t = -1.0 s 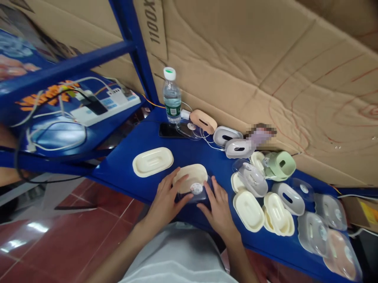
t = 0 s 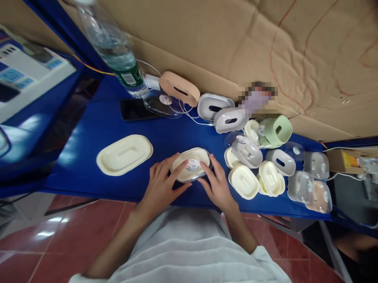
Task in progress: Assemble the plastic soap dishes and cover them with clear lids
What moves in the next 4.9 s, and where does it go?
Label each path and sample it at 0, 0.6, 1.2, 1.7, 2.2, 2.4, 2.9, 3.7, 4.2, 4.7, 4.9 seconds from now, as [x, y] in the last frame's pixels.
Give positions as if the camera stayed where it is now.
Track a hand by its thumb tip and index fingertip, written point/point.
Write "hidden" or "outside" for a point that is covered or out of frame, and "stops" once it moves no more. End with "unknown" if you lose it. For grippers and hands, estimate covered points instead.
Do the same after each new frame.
clear lid with sticker: [192, 167] [172, 140] [168, 139] [168, 139] [168, 139] [173, 141] [197, 170] [197, 171] [191, 175] [194, 160] [196, 160]
gray slotted soap dish insert: [231, 120] [231, 120] [213, 131] [193, 173] [196, 172] [196, 173] [196, 173] [196, 173] [190, 176] [194, 162] [195, 161]
left hand: [188, 181]/[188, 161] [172, 155]/[165, 136] [187, 185]/[191, 173] [180, 189]/[186, 174] [166, 154]/[168, 135] [172, 157]/[174, 138] [187, 185]/[195, 169] [191, 187]/[198, 172] [183, 192]/[189, 177] [185, 175]/[188, 160] [190, 174]/[193, 159]
right hand: [200, 179]/[201, 161] [219, 165]/[212, 151] [217, 137]/[214, 130] [194, 188]/[178, 186] [201, 186]/[192, 177] [202, 186]/[205, 168] [209, 185]/[209, 171] [207, 187]/[213, 167] [210, 187]/[202, 178] [208, 192]/[216, 176] [207, 184]/[220, 164]

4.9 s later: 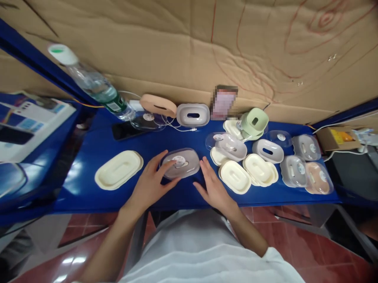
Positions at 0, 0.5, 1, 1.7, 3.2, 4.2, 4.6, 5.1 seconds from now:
clear lid with sticker: [181, 163] [180, 167] [181, 170] [158, 146] stops
gray slotted soap dish insert: [181, 164] [180, 168] [181, 171] [158, 147] stops
cream soap dish base: [119, 170] [119, 170] [119, 170] [119, 170] [157, 184] [148, 178] stops
gray slotted soap dish insert: [232, 147] [232, 147] [232, 147] [232, 147] [230, 147] [193, 179] stops
clear lid with sticker: [217, 140] [217, 140] [217, 140] [217, 140] [217, 140] [217, 140] [210, 139] [192, 177]
left hand: [177, 176]/[176, 162] [177, 183]/[178, 167] [177, 187]/[179, 170] [159, 168]/[141, 151] [150, 198]/[151, 187] [185, 193]/[191, 185] [187, 194]/[187, 181] [186, 192]/[181, 177]
right hand: [196, 184]/[201, 161] [197, 180]/[194, 164] [196, 182]/[192, 167] [203, 191]/[198, 176] [229, 163]/[231, 150] [202, 196]/[195, 191] [204, 151]/[202, 151] [212, 181]/[211, 168]

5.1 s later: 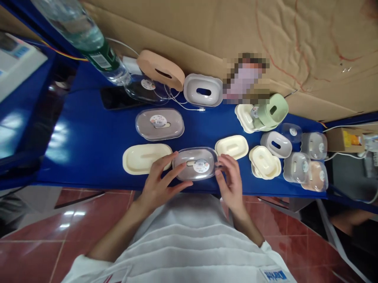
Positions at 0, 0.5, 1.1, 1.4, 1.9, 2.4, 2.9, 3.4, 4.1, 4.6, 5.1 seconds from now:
cream soap dish base: [147, 159] [147, 159] [142, 157] [136, 161] [140, 165] [184, 171] [184, 165] hidden hidden hidden hidden
gray slotted soap dish insert: [194, 165] [192, 164] [191, 160] [203, 139] [180, 129] [175, 129] stops
clear lid with sticker: [197, 164] [194, 163] [192, 160] [205, 139] [181, 128] [176, 128] stops
gray slotted soap dish insert: [203, 90] [203, 90] [203, 90] [203, 90] [203, 90] [203, 90] [204, 94] [193, 163] [188, 164] stops
peach slotted soap dish insert: [161, 71] [161, 71] [161, 71] [161, 71] [161, 71] [161, 71] [161, 71] [161, 71] [161, 71] [171, 84] [190, 161]
left hand: [188, 178]/[186, 163] [185, 178]/[184, 164] [158, 171]/[157, 158] [144, 172]/[145, 162] [146, 176]/[149, 168] [182, 181]/[188, 176] [179, 177]/[185, 164] [182, 177]/[187, 166] [174, 180]/[173, 167] [170, 74]/[173, 67] [188, 177]/[192, 169]
right hand: [219, 171]/[219, 157] [210, 174]/[206, 159] [203, 172]/[205, 155] [215, 153]/[217, 136] [198, 144]/[202, 119] [210, 115]/[209, 111] [217, 110]/[210, 109] [208, 147]/[200, 146] [194, 178]/[186, 168] [195, 176]/[193, 160] [198, 181]/[193, 170]

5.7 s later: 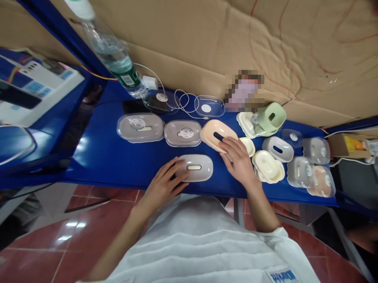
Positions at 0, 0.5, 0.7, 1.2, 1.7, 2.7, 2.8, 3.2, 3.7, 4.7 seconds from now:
gray slotted soap dish insert: [194, 167] [194, 167] [191, 169] [189, 170] [195, 170] [178, 169] [176, 168] [128, 156] stops
clear lid with sticker: [210, 107] [210, 107] [211, 109] [188, 168] [194, 168] [178, 168] [176, 167] [126, 155] stops
peach slotted soap dish insert: [219, 136] [219, 131] [219, 131] [219, 131] [219, 131] [219, 131] [219, 131] [219, 131] [219, 131] [214, 145]
cream soap dish base: [247, 147] [247, 147] [247, 147] [247, 147] [247, 147] [247, 147] [247, 147] [247, 147] [247, 147] [194, 165]
left hand: [184, 181]/[190, 173] [185, 181]/[189, 174] [182, 181]/[185, 175] [180, 182]/[181, 168] [189, 183]/[194, 172] [172, 182]/[171, 168] [168, 181]/[167, 167] [121, 170]/[112, 156] [153, 177]/[142, 168] [187, 178]/[180, 159]
right hand: [223, 154]/[218, 145] [219, 119]/[215, 118] [215, 117]/[214, 117] [206, 156]/[201, 147] [206, 171]/[197, 160] [179, 185]/[179, 163] [178, 184]/[183, 159] [195, 160]/[200, 138] [189, 170]/[184, 152] [217, 158]/[212, 151]

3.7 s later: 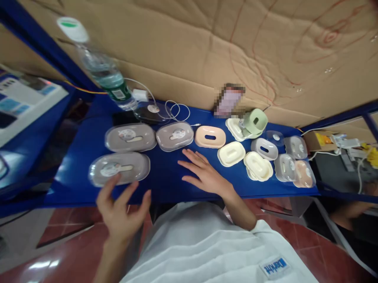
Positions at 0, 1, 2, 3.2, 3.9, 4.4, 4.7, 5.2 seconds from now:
peach slotted soap dish insert: [210, 137] [208, 150] [192, 167] [185, 171] [183, 177] [179, 160] [181, 158] [166, 158]
cream soap dish base: [232, 153] [190, 172] hidden hidden hidden hidden hidden hidden
clear lid with sticker: [243, 123] [243, 123] [245, 125] [186, 168] [183, 176] [180, 159] [181, 156] [166, 156]
left hand: [150, 188]/[140, 180] [184, 185]/[177, 167] [184, 181]/[189, 167] [146, 190]/[139, 172] [169, 194]/[176, 185] [135, 183]/[130, 172] [125, 187]/[124, 176] [126, 187]/[127, 176]
right hand: [187, 177]/[180, 160] [212, 162]/[206, 156] [243, 138]/[242, 129] [200, 181]/[190, 174] [195, 189]/[185, 186] [192, 171]/[181, 164] [190, 168]/[181, 159] [177, 172]/[165, 159]

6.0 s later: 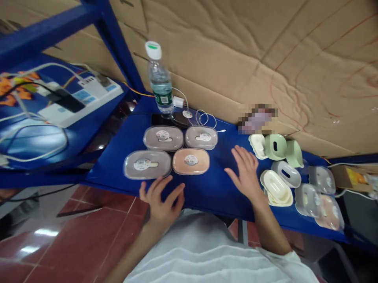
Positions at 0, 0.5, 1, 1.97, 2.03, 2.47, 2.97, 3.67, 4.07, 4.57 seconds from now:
cream soap dish base: [276, 186] [247, 177] [226, 174] hidden hidden hidden hidden hidden hidden hidden
green slotted soap dish insert: [275, 146] [275, 146] [278, 147] [225, 178] [225, 178] [225, 177] [226, 178] [225, 176] [225, 177] [222, 178]
clear lid with sticker: [308, 165] [308, 165] [308, 165] [308, 165] [308, 165] [303, 164] [307, 165] [230, 174] [229, 175] [223, 176]
left hand: [177, 191]/[183, 184] [220, 196]/[229, 189] [215, 194]/[223, 186] [210, 190]/[219, 186] [210, 190]/[219, 185] [210, 190]/[219, 185] [211, 190]/[221, 185] [212, 189]/[218, 173] [213, 189]/[218, 173] [213, 188]/[215, 171]
right hand: [228, 170]/[233, 151] [237, 187]/[237, 175] [270, 157]/[274, 149] [243, 191]/[237, 184] [265, 183]/[258, 174] [298, 172]/[297, 157] [301, 166]/[311, 155] [221, 190]/[219, 172] stops

